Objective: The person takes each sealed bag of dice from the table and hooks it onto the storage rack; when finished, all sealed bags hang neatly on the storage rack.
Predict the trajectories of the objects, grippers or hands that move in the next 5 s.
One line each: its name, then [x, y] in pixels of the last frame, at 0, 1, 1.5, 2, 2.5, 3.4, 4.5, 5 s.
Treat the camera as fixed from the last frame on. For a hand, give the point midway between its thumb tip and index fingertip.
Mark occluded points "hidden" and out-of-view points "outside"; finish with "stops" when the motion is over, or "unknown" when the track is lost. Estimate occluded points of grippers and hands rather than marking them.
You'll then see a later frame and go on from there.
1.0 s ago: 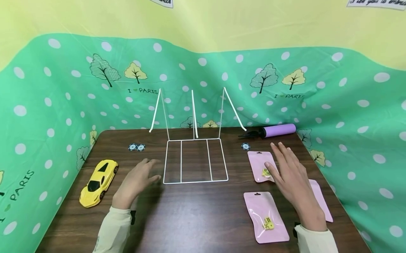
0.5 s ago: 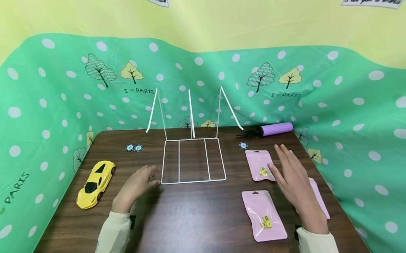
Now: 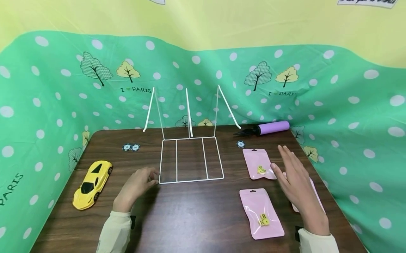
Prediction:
right hand: [283, 155] [293, 162] [298, 170] [309, 176] [323, 183] [334, 199] [338, 212] [336, 212]

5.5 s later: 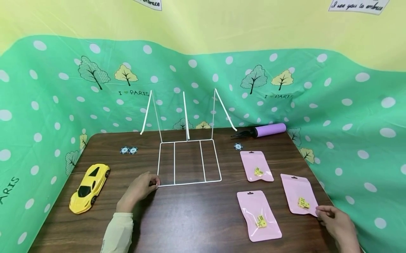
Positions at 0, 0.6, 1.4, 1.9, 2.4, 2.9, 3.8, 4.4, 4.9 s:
pink sealed bag of yellow dice: [300, 195] [300, 195] [308, 185] [308, 174] [300, 169] [296, 164] [285, 160] [277, 159] [271, 158]
right hand: [328, 214] [328, 213] [331, 200] [332, 192] [324, 188] [321, 184] [311, 180] [303, 178] [296, 177]

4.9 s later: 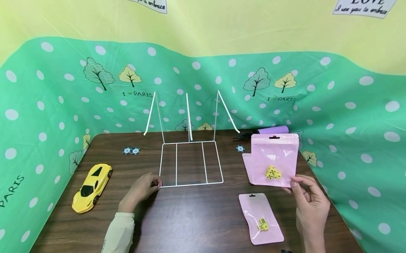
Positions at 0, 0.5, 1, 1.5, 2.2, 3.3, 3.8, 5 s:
pink sealed bag of yellow dice: [274, 160] [267, 160] [258, 159] [248, 160] [227, 161] [203, 162] [193, 162] [152, 159]
left hand: [164, 189] [165, 189] [165, 189] [165, 190] [165, 189] [158, 186] [150, 186] [137, 192]
right hand: [299, 180] [292, 180] [283, 178] [274, 179] [256, 178] [234, 178] [224, 176] [188, 172]

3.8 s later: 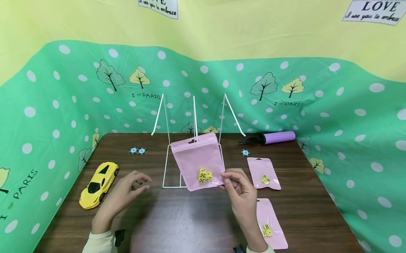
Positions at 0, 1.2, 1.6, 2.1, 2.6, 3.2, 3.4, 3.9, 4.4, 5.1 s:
pink sealed bag of yellow dice: [199, 162] [160, 158] [157, 155] [159, 154] [159, 150] [158, 140] stops
left hand: [155, 186] [142, 191] [140, 191] [141, 191] [142, 191] [144, 191] [146, 189] [154, 189] [162, 188] [166, 190]
right hand: [229, 179] [193, 173] [188, 170] [188, 170] [186, 167] [191, 168] [193, 170] [202, 170] [214, 171] [231, 176]

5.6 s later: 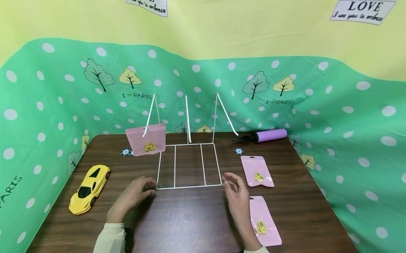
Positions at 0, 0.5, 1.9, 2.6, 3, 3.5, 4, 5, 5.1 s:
right hand: [232, 179] [243, 184] [278, 201] [297, 218] [296, 226] [290, 233] stops

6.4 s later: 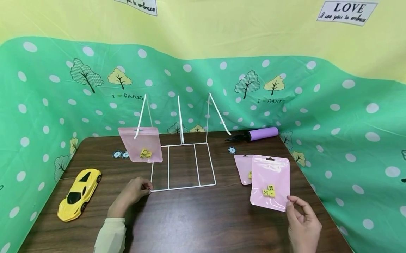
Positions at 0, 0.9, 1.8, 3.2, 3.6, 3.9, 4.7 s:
pink sealed bag of yellow dice: [270, 183] [263, 169] [254, 162] [201, 161] [190, 165] [186, 166] [186, 163]
right hand: [295, 201] [288, 187] [278, 181] [228, 176] [219, 178] [214, 179] [212, 176]

